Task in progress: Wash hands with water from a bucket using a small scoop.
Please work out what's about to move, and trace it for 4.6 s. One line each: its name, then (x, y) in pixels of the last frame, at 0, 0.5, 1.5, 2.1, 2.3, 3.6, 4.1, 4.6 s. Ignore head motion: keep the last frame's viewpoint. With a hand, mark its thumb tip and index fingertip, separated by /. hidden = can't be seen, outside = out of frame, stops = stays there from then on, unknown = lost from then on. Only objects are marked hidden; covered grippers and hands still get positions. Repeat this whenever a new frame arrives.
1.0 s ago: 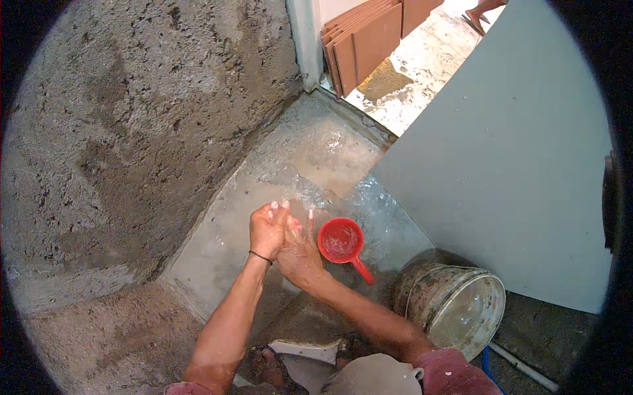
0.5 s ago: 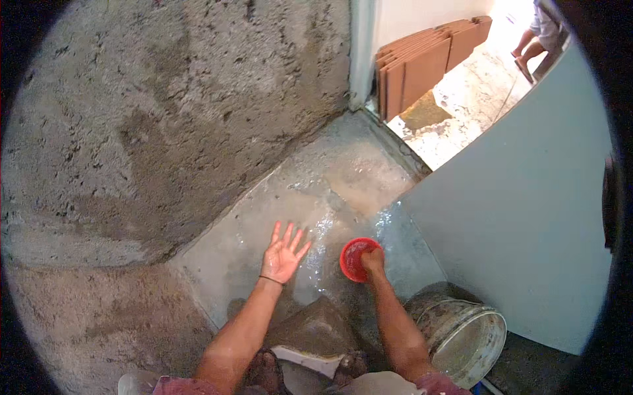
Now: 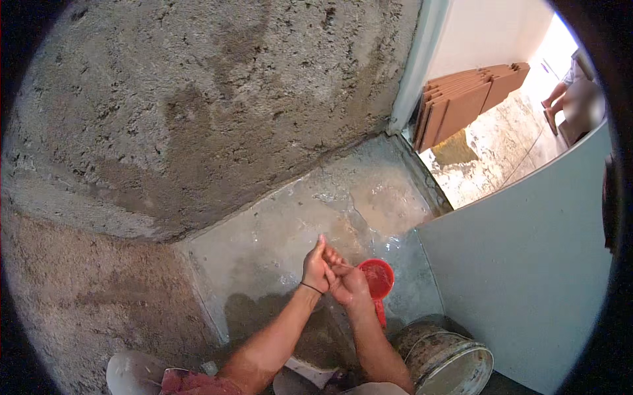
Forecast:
red plastic water scoop: (376, 279) (376, 279) (434, 312) (457, 393) (457, 393) (457, 393) hidden hidden
left hand: (312, 236)/(328, 246) (285, 259)/(284, 261) (306, 237)/(307, 241) (192, 286)/(197, 275) (126, 311)/(130, 308) (17, 193)/(28, 151) unknown
right hand: (332, 260)/(325, 251) (363, 274)/(367, 267) (404, 343)/(414, 330) outside unknown

